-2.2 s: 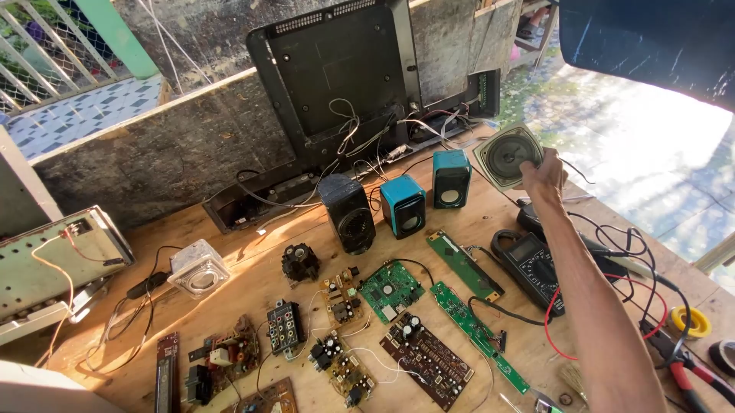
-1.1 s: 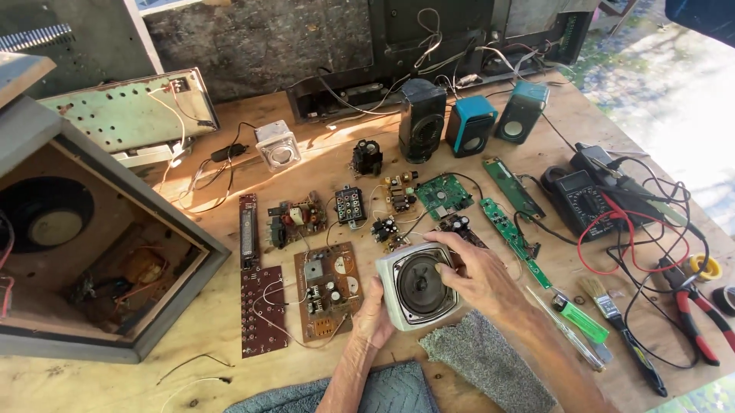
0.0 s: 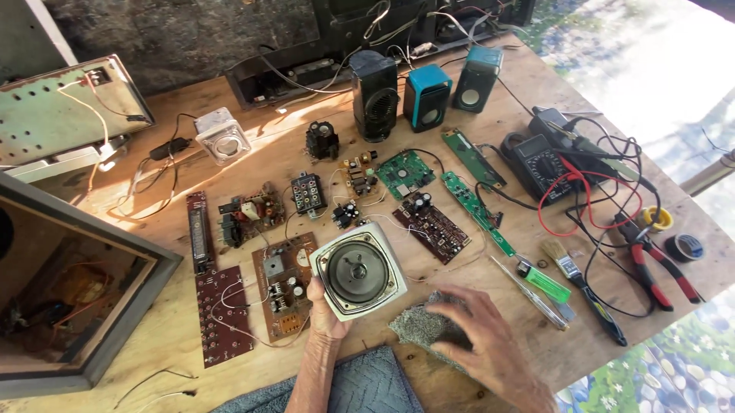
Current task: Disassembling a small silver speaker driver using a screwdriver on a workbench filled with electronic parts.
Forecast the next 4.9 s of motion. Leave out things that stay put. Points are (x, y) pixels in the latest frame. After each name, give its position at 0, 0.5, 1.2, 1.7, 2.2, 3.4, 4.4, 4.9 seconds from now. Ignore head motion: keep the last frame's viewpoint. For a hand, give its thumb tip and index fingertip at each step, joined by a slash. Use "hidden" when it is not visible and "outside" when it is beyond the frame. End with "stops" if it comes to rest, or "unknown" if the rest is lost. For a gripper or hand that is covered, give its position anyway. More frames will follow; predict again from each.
small silver speaker driver: (357, 272) (360, 271) (353, 270) (373, 276) (389, 284) (379, 278) (379, 271) (380, 279)
clear-handled screwdriver: (533, 296) (533, 296) (485, 306) (473, 292) (479, 300) (492, 362) (554, 332) (552, 286)
gray cloth: (434, 329) (434, 329) (434, 329) (434, 329) (434, 329) (467, 318) (476, 354) (444, 367)
left hand: (317, 281)/(345, 251) (322, 282)/(348, 252) (310, 278)/(341, 249) (336, 285)/(359, 237) (360, 289)/(372, 244) (343, 281)/(369, 242) (340, 274)/(360, 247) (343, 280)/(368, 241)
right hand: (431, 348)/(427, 307) (446, 321)/(451, 281) (503, 332)/(500, 314) (490, 318)/(487, 306) (496, 308)/(501, 302) (492, 381)/(477, 354) (529, 342)/(522, 309) (550, 299)/(527, 299)

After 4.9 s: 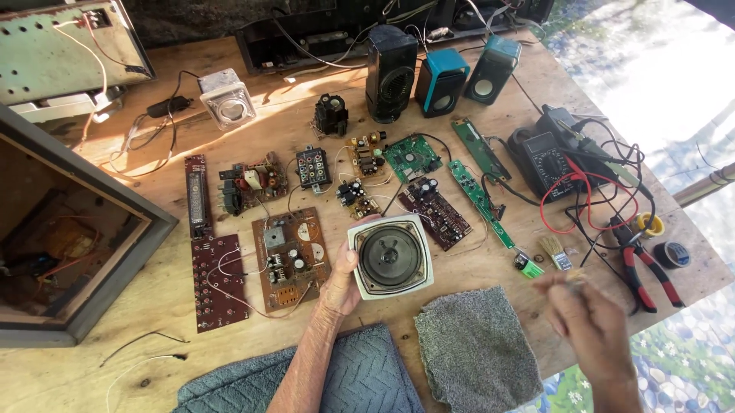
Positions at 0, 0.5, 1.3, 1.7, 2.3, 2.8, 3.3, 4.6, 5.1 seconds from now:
clear-handled screwdriver: (559, 279) (464, 198) (425, 232) (424, 232) (426, 230) (418, 243) (418, 237) (410, 225) (412, 220)
left hand: (356, 254)/(380, 219) (357, 255)/(376, 216) (361, 258)/(379, 219) (363, 256)/(378, 218) (369, 260)/(380, 221) (371, 259)/(379, 222) (372, 261)/(379, 222) (368, 258)/(377, 221) (367, 258)/(377, 221)
right hand: (557, 291)/(533, 290) (494, 166)/(455, 177) (427, 232)/(408, 230) (420, 229)/(407, 228) (413, 229)/(416, 227) (394, 239)/(405, 239) (404, 230)/(405, 239) (417, 226)/(416, 218) (428, 221)/(439, 189)

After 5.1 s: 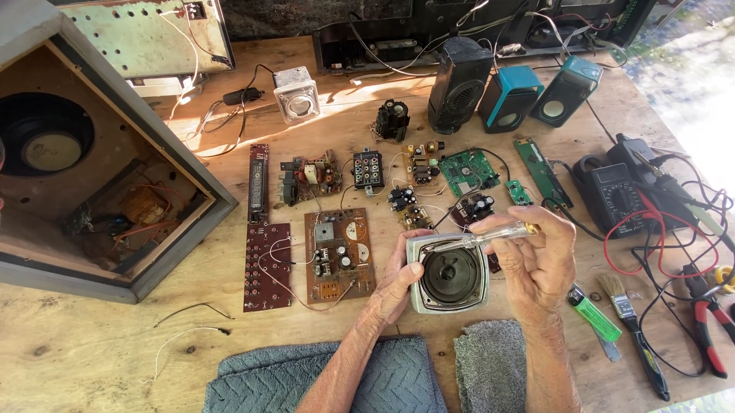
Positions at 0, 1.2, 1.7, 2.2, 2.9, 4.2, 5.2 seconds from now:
small silver speaker driver: (448, 273) (464, 287) (466, 287) (464, 286) (464, 285) (468, 283) (461, 272)
clear-handled screwdriver: (482, 237) (583, 297) (578, 301) (573, 299) (571, 304) (566, 269) (570, 268)
left hand: (423, 268)/(433, 231) (444, 282)/(447, 244) (446, 282)/(448, 245) (446, 281)/(447, 245) (445, 278)/(447, 245) (450, 278)/(447, 245) (447, 271)/(442, 243)
right hand: (500, 241)/(516, 210) (591, 297)/(629, 304) (581, 303)/(612, 310) (574, 298)/(605, 306) (566, 309)/(594, 309) (567, 268)/(586, 262) (572, 267)/(583, 254)

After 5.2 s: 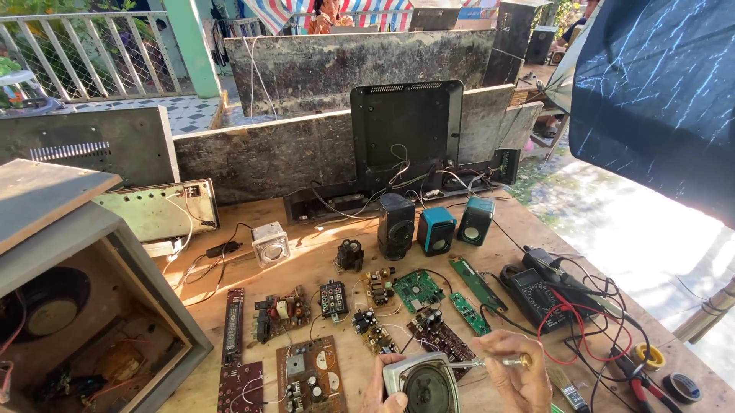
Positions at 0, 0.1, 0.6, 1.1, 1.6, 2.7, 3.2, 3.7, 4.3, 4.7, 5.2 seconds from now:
clear-handled screwdriver: (491, 363) (488, 357) (462, 364) (450, 363) (473, 352) (490, 365) (494, 364) (492, 364) (484, 359) (493, 364) (494, 366)
left hand: (406, 386)/(403, 361) (403, 383)/(403, 361) (406, 383)/(403, 362) (402, 357)/(403, 361) (399, 395)/(400, 361) stops
right hand: (493, 362)/(497, 349) (490, 354)/(496, 342) (499, 330)/(489, 322) (474, 335)/(471, 352) (497, 319)/(480, 315) (495, 354)/(496, 352) (497, 360)/(508, 351) (496, 365)/(513, 352) (485, 360)/(495, 351) (499, 367)/(516, 359) (499, 370)/(515, 362)

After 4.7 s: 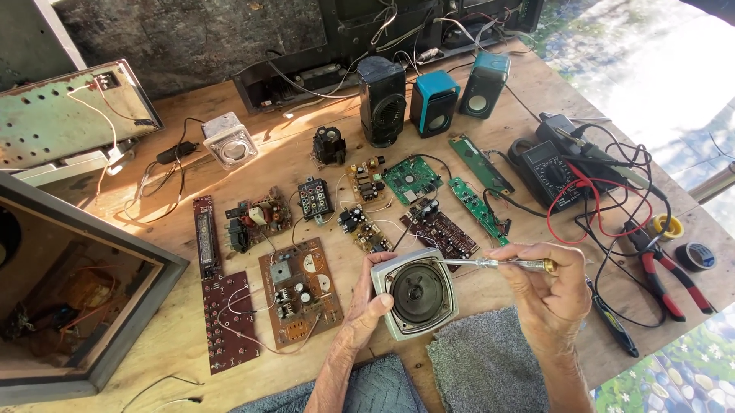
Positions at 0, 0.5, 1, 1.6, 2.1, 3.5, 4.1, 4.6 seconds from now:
right hand: (506, 266)/(528, 257) (505, 269)/(526, 260) (503, 272)/(523, 265) (496, 277)/(511, 266) (495, 272)/(506, 273) (514, 245)/(520, 235) (531, 258)/(547, 244) (518, 261)/(539, 252)

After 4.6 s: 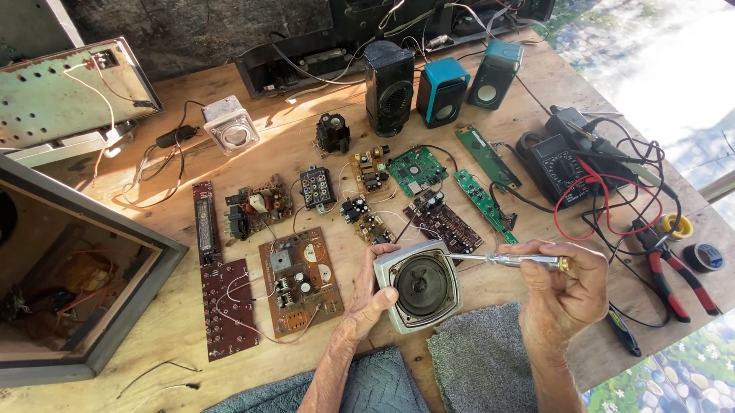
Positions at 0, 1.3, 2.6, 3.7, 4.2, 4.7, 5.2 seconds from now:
small silver speaker driver: (418, 286) (419, 284) (419, 287) (412, 270) (414, 276) (418, 291) (418, 287)
clear-handled screwdriver: (508, 259) (495, 255) (494, 252) (477, 233) (480, 242) (489, 253) (492, 249)
right hand: (528, 258)/(550, 250) (503, 259)/(512, 248) (506, 252)/(515, 237) (494, 229)/(498, 204) (494, 244)/(482, 216) (490, 254)/(498, 232) (492, 250)/(492, 237)

